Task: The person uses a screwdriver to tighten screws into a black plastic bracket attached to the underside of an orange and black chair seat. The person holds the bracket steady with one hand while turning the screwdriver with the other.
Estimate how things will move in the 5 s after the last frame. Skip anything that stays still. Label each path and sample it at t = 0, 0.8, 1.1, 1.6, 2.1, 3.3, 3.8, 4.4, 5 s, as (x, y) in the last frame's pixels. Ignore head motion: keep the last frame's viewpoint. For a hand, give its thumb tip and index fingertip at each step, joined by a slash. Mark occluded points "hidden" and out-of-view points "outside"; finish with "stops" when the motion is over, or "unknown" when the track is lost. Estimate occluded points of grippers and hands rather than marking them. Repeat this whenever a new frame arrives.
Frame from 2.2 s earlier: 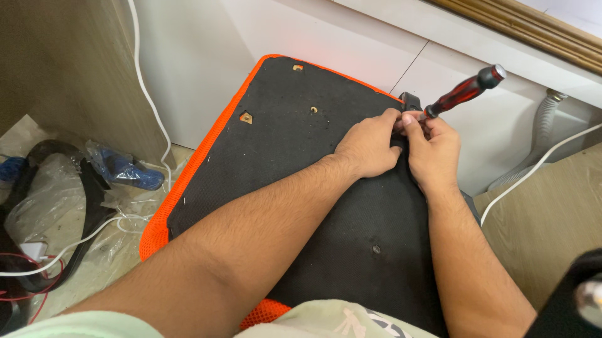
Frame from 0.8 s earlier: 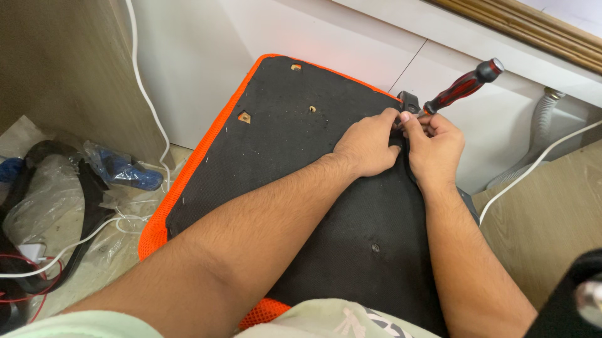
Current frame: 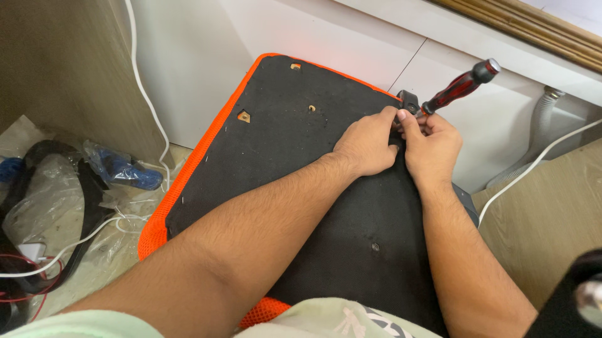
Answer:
red and black screwdriver: (442, 99) (466, 122) (463, 125) (463, 121) (468, 112) (473, 115) (480, 119) (501, 120) (504, 133)
left hand: (392, 149)/(392, 123) (387, 146)/(380, 127) (387, 147)/(381, 125) (388, 151)/(385, 133) (391, 154)/(378, 128) (390, 149)/(382, 128) (384, 144)/(381, 138) (380, 148)/(381, 145) (383, 145)/(376, 139)
right hand: (404, 113)/(405, 124) (428, 112)/(425, 113) (427, 113)/(427, 113) (424, 114)/(425, 114) (430, 112)/(430, 113) (435, 110)/(435, 111) (443, 110)/(443, 112) (480, 122)/(489, 108) (544, 118)/(499, 125)

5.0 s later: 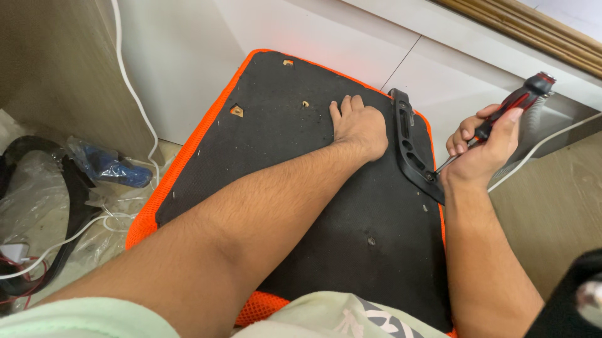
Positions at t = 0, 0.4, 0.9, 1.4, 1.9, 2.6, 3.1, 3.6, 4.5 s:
red and black screwdriver: (489, 127) (481, 126) (473, 125) (484, 125) (487, 126) (479, 123) (488, 130) (498, 138) (492, 135)
left hand: (374, 140)/(367, 134) (378, 142)/(367, 126) (436, 158)/(440, 147) (441, 162)/(441, 164) (442, 163)/(438, 163) (439, 164)/(439, 164) (441, 164)/(443, 161) (441, 166)/(441, 165) (432, 172)/(440, 163)
right hand: (527, 112)/(485, 119) (512, 110)/(473, 119) (524, 102)/(487, 95) (535, 98)/(493, 95) (531, 96)/(492, 108) (558, 96)/(494, 99) (557, 94)/(518, 101) (580, 102)/(529, 113) (591, 110)/(529, 112)

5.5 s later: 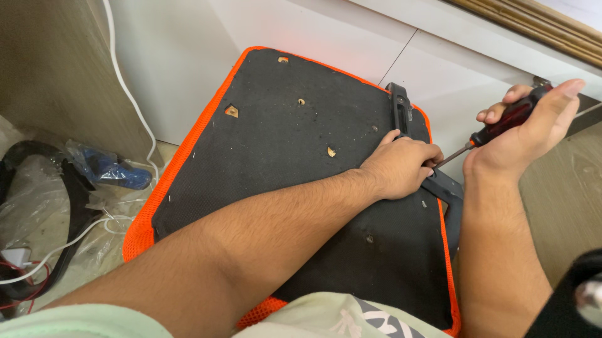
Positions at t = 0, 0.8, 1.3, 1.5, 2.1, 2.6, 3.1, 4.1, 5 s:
right hand: (572, 109)/(532, 100) (583, 110)/(519, 101) (579, 109)/(522, 102) (580, 111)/(524, 106) (569, 100)/(532, 101) (567, 106)/(530, 96) (565, 102)/(533, 99) (577, 112)/(523, 105) (529, 113)/(511, 114)

